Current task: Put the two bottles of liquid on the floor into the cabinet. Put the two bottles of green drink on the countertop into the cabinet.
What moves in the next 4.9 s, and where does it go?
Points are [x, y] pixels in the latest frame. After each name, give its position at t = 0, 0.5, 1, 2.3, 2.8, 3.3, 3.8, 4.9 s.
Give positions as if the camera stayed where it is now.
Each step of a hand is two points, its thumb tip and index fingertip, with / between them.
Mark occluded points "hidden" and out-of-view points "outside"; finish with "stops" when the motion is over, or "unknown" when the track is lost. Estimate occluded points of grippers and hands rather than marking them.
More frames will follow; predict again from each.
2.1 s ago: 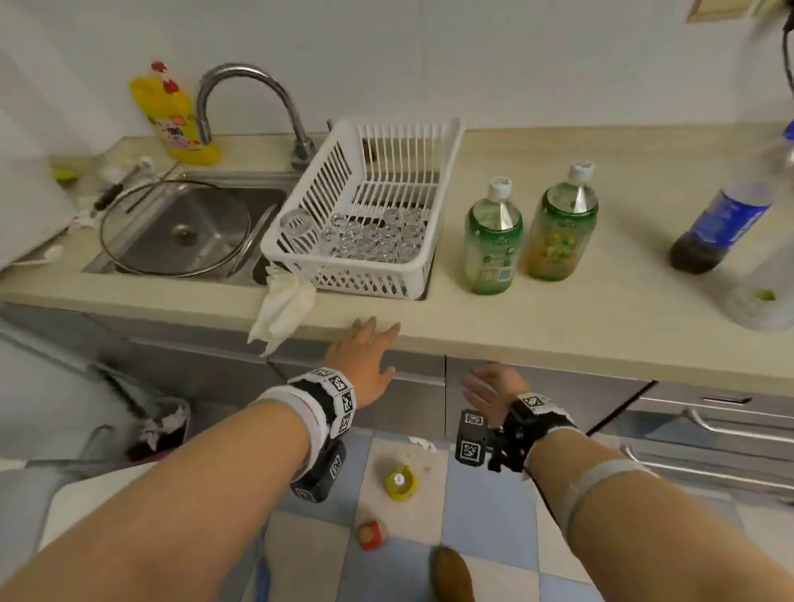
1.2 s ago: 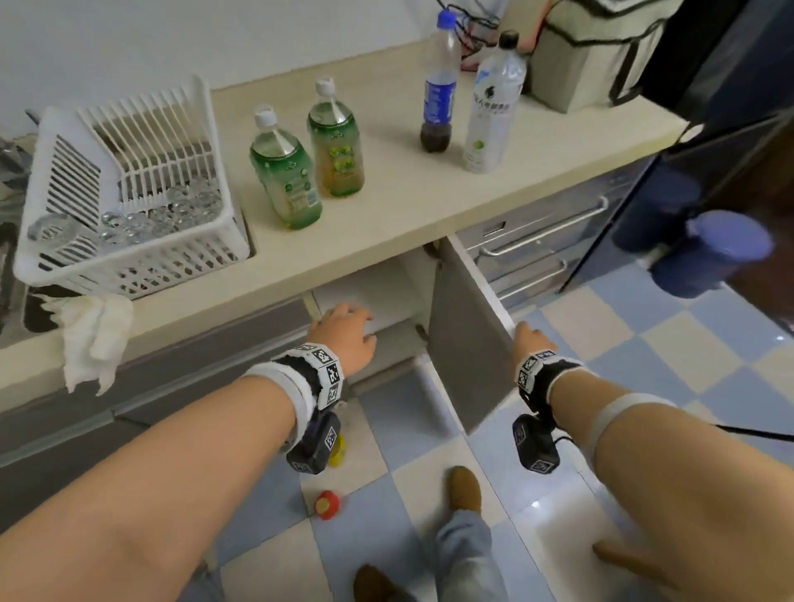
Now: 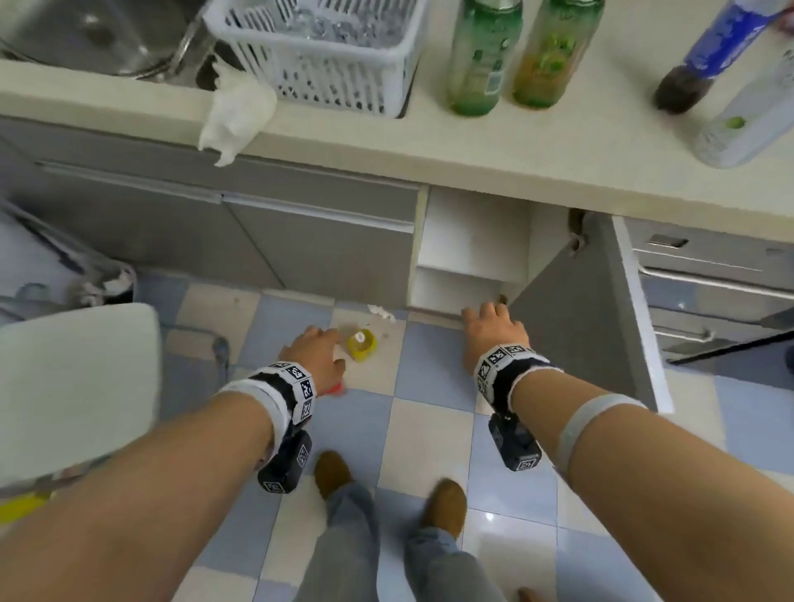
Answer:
red bottle with gold cap: [334, 387] [334, 387] [332, 381] [491, 225] [502, 201] [491, 203] stops
yellow bottle with white cap: [361, 344] [361, 344] [357, 344] [516, 239] [527, 210] [523, 203] stops
green tea bottle: [484, 52] [484, 52] [484, 52] [484, 52] [484, 52] [484, 52] [484, 52] [523, 111]
green tea bottle with amber base: [556, 47] [556, 47] [556, 47] [556, 47] [556, 47] [556, 47] [556, 47] [603, 130]
left hand: [343, 363]/[342, 341] [314, 411]/[304, 383] [337, 393]/[330, 372] [499, 235]/[490, 212] [508, 202]/[500, 174] [480, 239]/[487, 241] [509, 37]/outside [523, 137]/[545, 42]
right hand: [474, 357]/[472, 316] [385, 363]/[384, 340] [366, 356]/[360, 330] [507, 234]/[533, 238] [516, 221]/[548, 208] [508, 238]/[500, 243] [582, 60]/[633, 35] [554, 111]/[627, 126]

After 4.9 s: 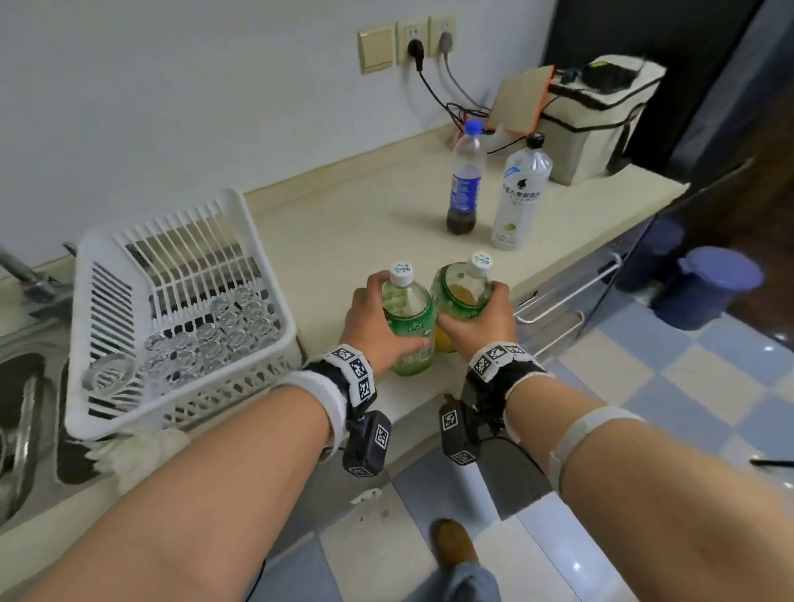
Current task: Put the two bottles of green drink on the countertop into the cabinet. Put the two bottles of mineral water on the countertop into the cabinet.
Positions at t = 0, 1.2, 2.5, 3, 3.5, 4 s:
green tea bottle: [408, 319] [416, 376] hidden hidden hidden hidden
green tea bottle with amber base: [463, 295] [445, 363] hidden hidden hidden hidden
cola bottle with blue cap: [465, 181] [465, 181] [465, 181] [463, 177] [460, 222] [436, 387]
white-label water bottle with black cap: [520, 195] [520, 195] [520, 195] [520, 188] [516, 225] [485, 387]
left hand: [432, 342]/[394, 279] [431, 390]/[402, 361] [492, 252]/[476, 232] [478, 189]/[443, 166] [481, 230]/[454, 214] [454, 410]/[437, 376]
right hand: [433, 311]/[476, 287] [435, 376]/[450, 351] [535, 246]/[547, 230] [504, 206]/[524, 191] [495, 242]/[522, 223] [466, 405]/[495, 377]

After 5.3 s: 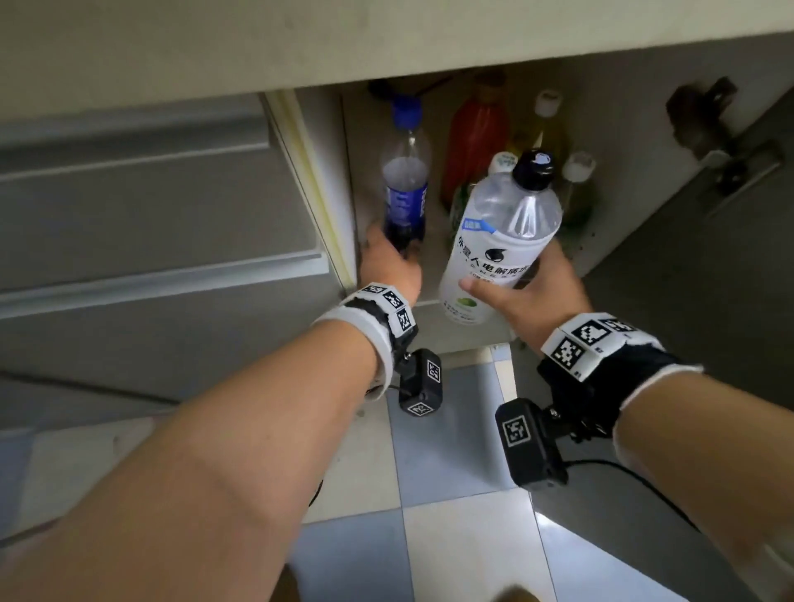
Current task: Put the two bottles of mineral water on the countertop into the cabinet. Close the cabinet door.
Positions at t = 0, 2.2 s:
grey cabinet door: [695, 285] outside
left hand: [415, 244]/[386, 226] outside
right hand: [462, 282]/[505, 234] [403, 130]/[410, 56]

